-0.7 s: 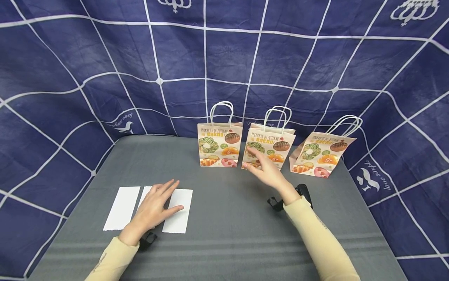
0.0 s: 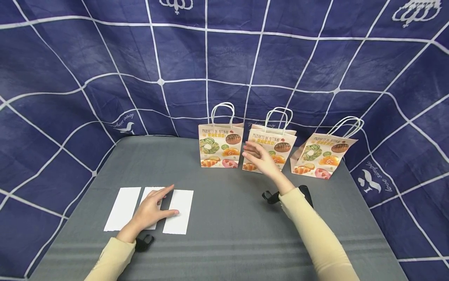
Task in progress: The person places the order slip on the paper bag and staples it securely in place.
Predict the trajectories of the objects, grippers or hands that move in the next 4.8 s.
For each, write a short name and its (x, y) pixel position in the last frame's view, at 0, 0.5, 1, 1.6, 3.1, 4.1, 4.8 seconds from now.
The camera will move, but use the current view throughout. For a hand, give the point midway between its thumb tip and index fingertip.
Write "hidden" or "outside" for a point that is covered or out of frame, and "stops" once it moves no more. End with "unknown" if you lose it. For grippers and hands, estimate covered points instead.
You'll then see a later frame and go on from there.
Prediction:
paper bag with bread print: (220, 146) (220, 146) (220, 146) (220, 146) (221, 148) (222, 155) (225, 162)
white order slip: (178, 212) (178, 212) (178, 212) (178, 212) (177, 213) (182, 210) (194, 195)
left hand: (171, 201) (170, 200) (171, 200) (172, 199) (171, 201) (171, 196) (182, 185)
right hand: (243, 148) (242, 145) (241, 144) (239, 143) (238, 146) (241, 152) (246, 159)

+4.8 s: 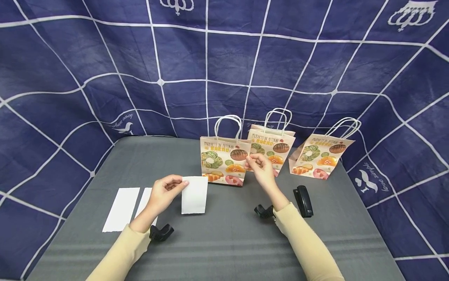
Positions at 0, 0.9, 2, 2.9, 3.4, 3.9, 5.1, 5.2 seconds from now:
paper bag with bread print: (224, 162) (229, 173) (231, 186) (234, 187) stops
white order slip: (194, 195) (216, 191) (229, 196) (231, 194) (232, 194) (233, 192) (232, 187) (233, 188)
left hand: (182, 185) (201, 181) (216, 185) (218, 184) (219, 183) (220, 182) (222, 171) (223, 174)
right hand: (245, 159) (251, 173) (254, 188) (263, 180) (250, 169) (244, 174) stops

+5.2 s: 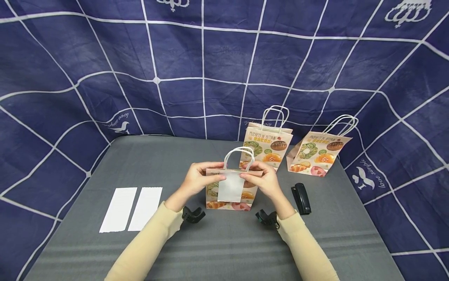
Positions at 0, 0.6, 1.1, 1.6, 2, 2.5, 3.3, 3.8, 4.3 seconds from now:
black stapler: (302, 198) (302, 198) (302, 198) (302, 198) (302, 198) (300, 197) (301, 196) (299, 193) (294, 185)
right hand: (242, 174) (242, 174) (256, 173) (287, 174) (298, 181) (302, 187) (299, 190) (298, 185) (292, 176)

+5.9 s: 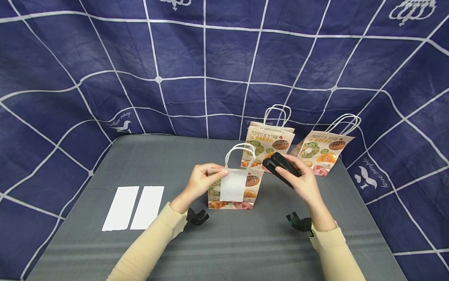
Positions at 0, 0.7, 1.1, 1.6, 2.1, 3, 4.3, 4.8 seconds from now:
black stapler: (282, 169) (272, 172) (271, 171) (272, 172) (273, 172) (276, 170) (247, 164) (243, 163)
right hand: (279, 163) (276, 166) (271, 170) (270, 175) (276, 175) (280, 169) (247, 162) (241, 157)

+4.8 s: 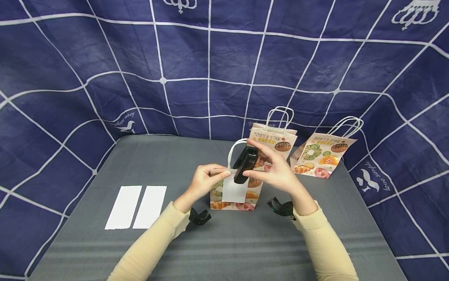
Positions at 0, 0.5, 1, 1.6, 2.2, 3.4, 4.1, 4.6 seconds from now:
left hand: (226, 174) (226, 174) (227, 174) (227, 174) (227, 174) (238, 177) stops

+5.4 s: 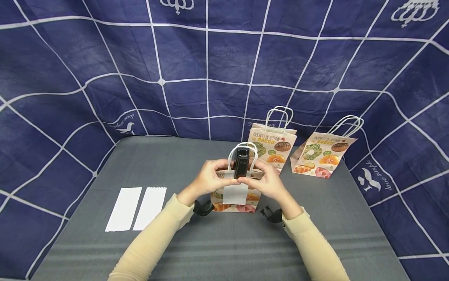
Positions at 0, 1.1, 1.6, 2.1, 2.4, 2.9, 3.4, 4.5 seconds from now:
paper bag with bread print: (236, 192) (235, 193) (235, 193) (235, 193) (235, 193) (235, 193) (235, 193) (227, 186)
white order slip: (236, 190) (235, 191) (233, 191) (235, 190) (235, 190) (235, 190) (235, 190) (226, 180)
black stapler: (241, 163) (242, 163) (242, 163) (244, 160) (244, 155) (245, 152) (257, 150) (291, 156)
left hand: (236, 176) (236, 176) (236, 179) (237, 173) (239, 169) (237, 164) (220, 173) (202, 160)
right hand: (238, 175) (238, 175) (239, 174) (245, 163) (247, 157) (244, 155) (259, 153) (301, 159)

